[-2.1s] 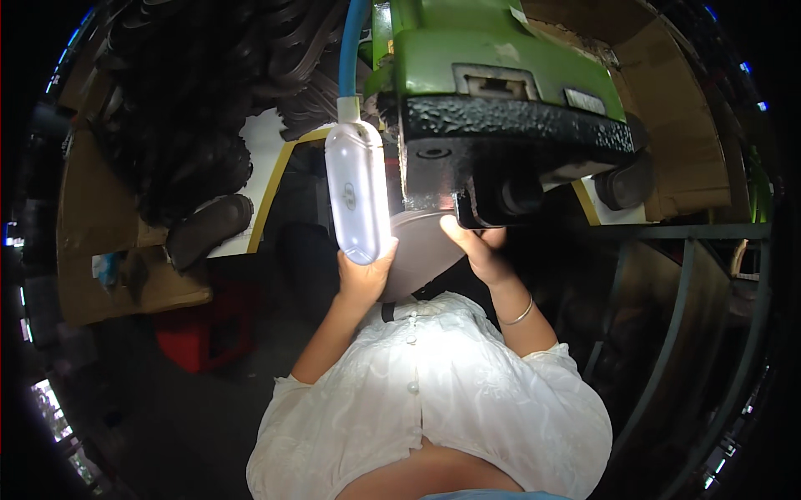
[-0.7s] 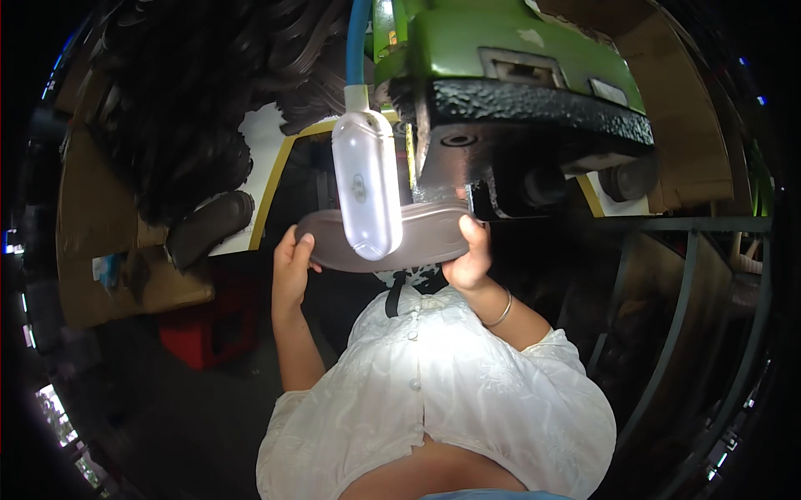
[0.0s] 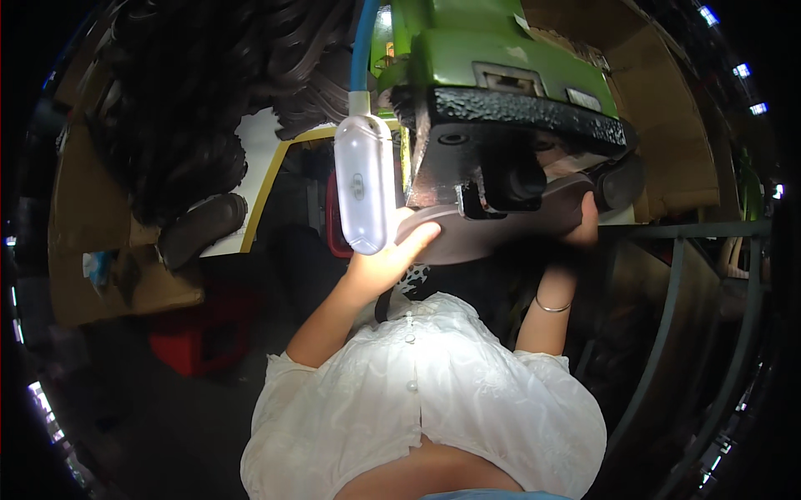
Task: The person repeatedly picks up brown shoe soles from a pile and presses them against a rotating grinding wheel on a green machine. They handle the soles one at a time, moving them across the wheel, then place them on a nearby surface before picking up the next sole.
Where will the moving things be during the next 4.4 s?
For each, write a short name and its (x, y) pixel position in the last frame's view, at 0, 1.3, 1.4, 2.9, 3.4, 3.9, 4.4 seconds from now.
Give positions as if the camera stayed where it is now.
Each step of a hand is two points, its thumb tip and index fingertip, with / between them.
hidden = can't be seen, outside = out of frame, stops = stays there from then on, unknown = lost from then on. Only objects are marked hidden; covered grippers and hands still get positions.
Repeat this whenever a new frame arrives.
brown shoe sole: (494, 231) (461, 224) (516, 191) (611, 187) stops
brown shoe sole: (202, 229) (202, 229) (202, 229) (437, 252) (473, 251) (412, 239) (413, 257)
left hand: (432, 235)/(430, 222) (418, 280)/(407, 257) (417, 274)/(405, 249) (446, 247)/(435, 228) (431, 241)/(432, 219) (337, 243)/(340, 223) (407, 282)/(410, 262)
right hand: (585, 197)/(565, 183) (512, 183)/(522, 167) (556, 169)/(567, 150) (419, 282)/(410, 262) (522, 267)/(522, 253) (509, 218)/(500, 195) (419, 225)/(418, 203)

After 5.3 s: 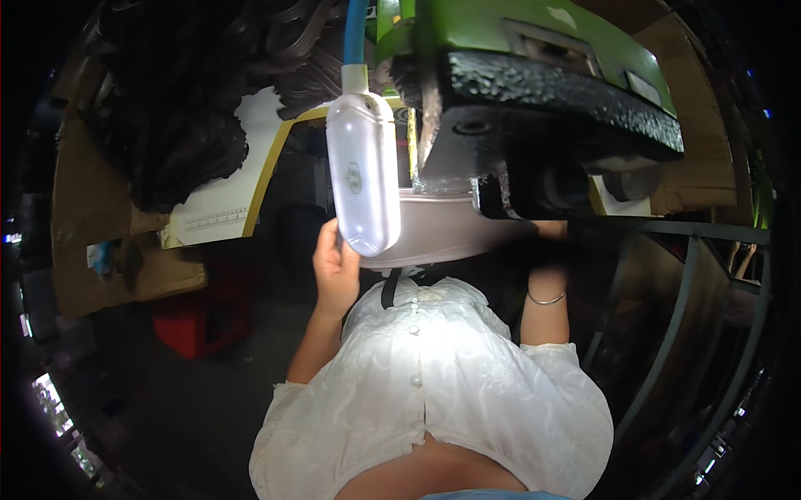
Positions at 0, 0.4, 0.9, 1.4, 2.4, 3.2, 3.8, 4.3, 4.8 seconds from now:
brown shoe sole: (438, 229) (402, 233) (512, 255) (607, 150) (635, 180) stops
brown shoe sole: hidden hidden hidden hidden (427, 241) (451, 245) (459, 224) (420, 234) (463, 247)
left hand: (354, 236)/(352, 216) (332, 253)/(338, 237) (460, 287)/(456, 270) (361, 197)/(358, 187) (418, 241)/(412, 206) (450, 221)/(448, 209) (388, 228)/(381, 200) (369, 270)/(383, 245) (455, 212)/(458, 198)
right hand: (520, 204)/(515, 177) (433, 216)/(437, 185) (492, 179)/(494, 163) (572, 115)/(585, 107) (421, 273)/(447, 209) (442, 288)/(441, 272) (551, 204)/(549, 179) (452, 209)/(459, 177) (463, 278)/(452, 232)

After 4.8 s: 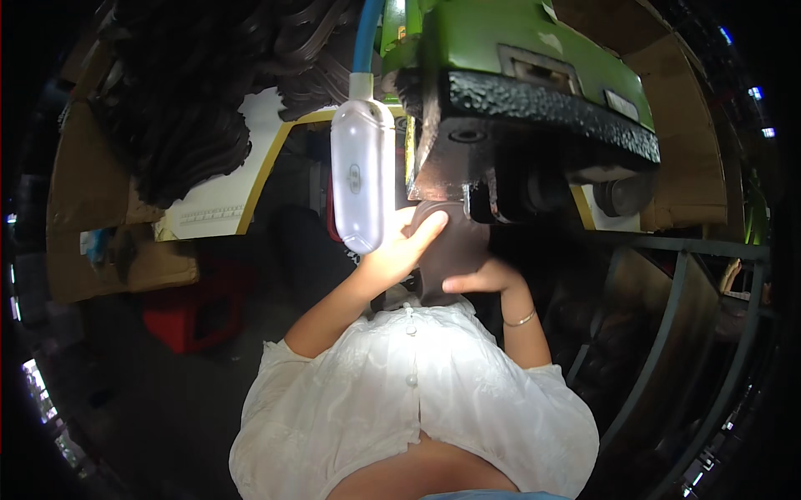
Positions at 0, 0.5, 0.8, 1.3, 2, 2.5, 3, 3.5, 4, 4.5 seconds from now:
brown shoe sole: (451, 254) (459, 233) (454, 246) (462, 236) (393, 234) (515, 232) (642, 183) (627, 126) (608, 101) (612, 100)
stack of brown soles: (618, 201) (618, 201) (618, 201) (618, 201) (618, 201) (618, 201) (623, 185) (612, 135) (602, 109) (607, 111)
stack of brown soles: (614, 142) (614, 142) (614, 142) (614, 142) (614, 142) (614, 142) (614, 142) (601, 101) hidden hidden
left hand: (444, 220)/(448, 207) (395, 246)/(393, 214) (434, 230)/(421, 206) (392, 232)/(390, 215) (322, 248)/(330, 241) (426, 283)/(420, 274) (329, 213)/(323, 201) (218, 207)/(202, 204) (224, 196)/(198, 194) (174, 101)/(143, 99)
right hand: (450, 284)/(441, 240) (534, 222)/(534, 193) (462, 274)/(463, 261) (535, 241)/(539, 215) (438, 221)/(442, 171) (518, 187)/(525, 172) (620, 206)/(630, 209) (616, 148)/(616, 131) (626, 126)/(601, 110) (619, 158)/(602, 143)

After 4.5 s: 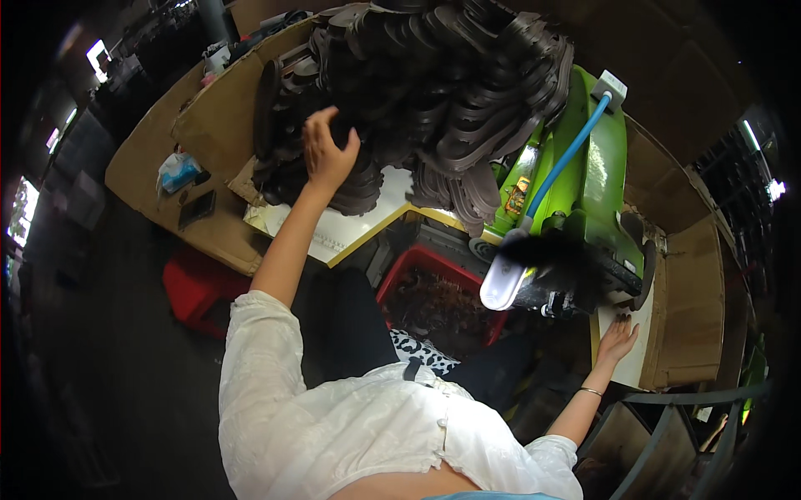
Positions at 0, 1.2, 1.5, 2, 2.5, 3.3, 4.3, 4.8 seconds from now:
brown shoe sole: hidden (509, 348) (514, 335) (532, 310) (486, 307) (522, 326) (509, 335) (663, 341)
left hand: (352, 131)/(335, 110) (487, 372)/(491, 352) (508, 330)/(504, 324) (477, 326)/(480, 317) (394, 315)/(402, 309) (472, 320)/(477, 319) (452, 388)/(457, 376) (438, 156)/(429, 139)
right hand: (639, 325)/(629, 312) (441, 371)/(448, 347) (444, 381)/(446, 366) (587, 347)/(595, 337) (508, 331)/(507, 316) (537, 387)/(540, 368) (484, 322)/(493, 302) (643, 381)/(646, 382)

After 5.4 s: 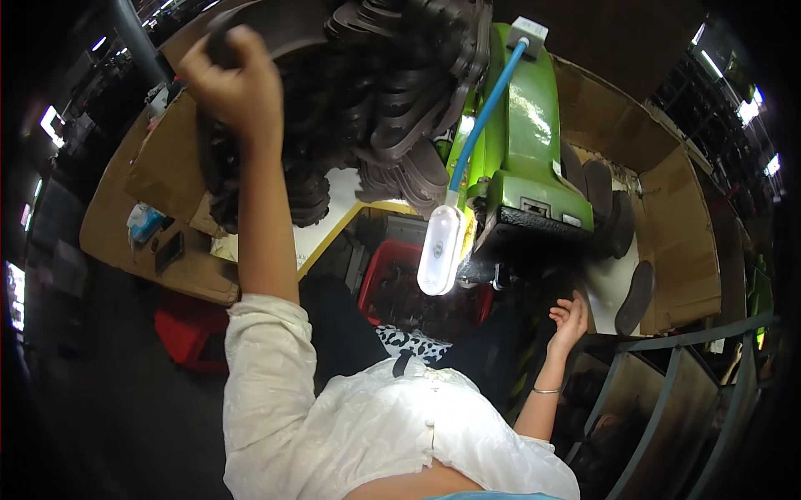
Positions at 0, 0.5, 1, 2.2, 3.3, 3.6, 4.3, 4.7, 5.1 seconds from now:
brown shoe sole: (269, 30) (472, 338) (492, 333) (462, 337) (450, 324) (472, 333) (447, 315) (427, 317) (436, 317)
left hand: (248, 27)/(218, 37) (481, 334)/(473, 324) (449, 316)/(451, 300) (457, 300)/(459, 297) (421, 349)/(424, 337) (471, 305)/(470, 295) (385, 293)/(388, 276) (357, 308)/(369, 303) (416, 331)/(424, 310)
right hand: (580, 301)/(575, 291) (421, 362)/(423, 341) (545, 358)/(546, 326) (483, 364)/(478, 340) (464, 303)/(468, 284) (473, 345)/(468, 321) (511, 324)/(516, 300) (477, 311)/(485, 277) (426, 330)/(470, 283)

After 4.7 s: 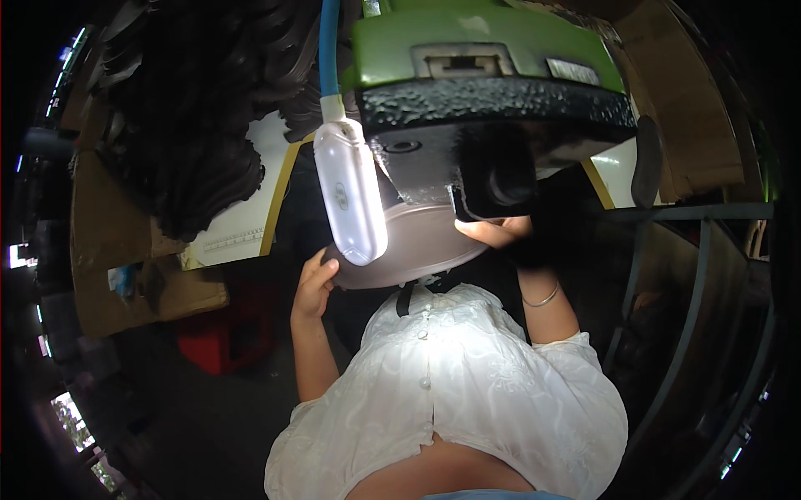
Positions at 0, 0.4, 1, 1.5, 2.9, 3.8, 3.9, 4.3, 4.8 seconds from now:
brown shoe sole: (411, 246) (426, 236) (582, 37) (569, 36) hidden hidden hidden hidden hidden
brown shoe sole: hidden hidden hidden hidden (462, 247) (418, 241) (427, 241) (459, 248) (475, 234)
left hand: (333, 259)/(347, 247) (411, 257)/(411, 231) (429, 250)/(425, 235) (197, 97)/(171, 93) (467, 223)/(464, 204) (346, 258)/(352, 243) (373, 269)/(380, 250) (466, 219)/(465, 206) (420, 240)/(413, 217)
right hand: (465, 226)/(463, 179) (418, 257)/(452, 185) (570, 56)/(600, 47) (563, 66)/(589, 59) (452, 292)/(448, 267) (457, 224)/(458, 192) (451, 225)/(452, 194) (469, 231)/(464, 183) (556, 214)/(548, 192)

